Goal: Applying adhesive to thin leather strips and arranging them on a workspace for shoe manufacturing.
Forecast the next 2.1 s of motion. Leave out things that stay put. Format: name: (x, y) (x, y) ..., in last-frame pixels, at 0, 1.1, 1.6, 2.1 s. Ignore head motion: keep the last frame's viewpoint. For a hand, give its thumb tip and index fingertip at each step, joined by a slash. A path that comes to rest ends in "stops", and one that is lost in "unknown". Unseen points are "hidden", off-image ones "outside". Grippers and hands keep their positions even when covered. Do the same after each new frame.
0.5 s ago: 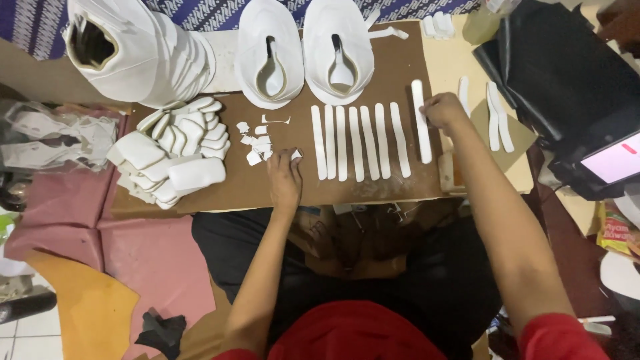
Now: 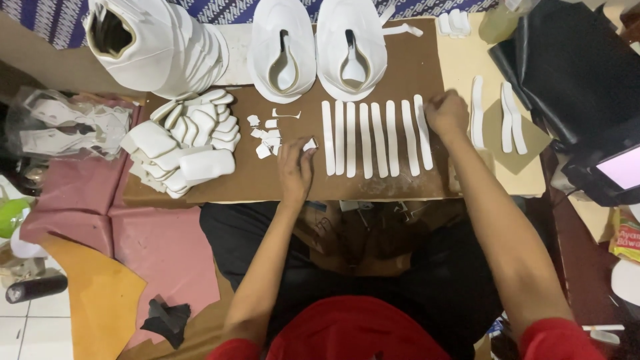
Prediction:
small white leather tab: (309, 145) (372, 117) (379, 70) (348, 172)
left hand: (315, 148)/(312, 139) (370, 119)/(366, 113) (319, 141)/(323, 141) (338, 171)/(339, 169)
right hand: (427, 106)/(433, 101) (374, 117)/(380, 110) (385, 74)/(388, 68) (352, 173)/(355, 169)

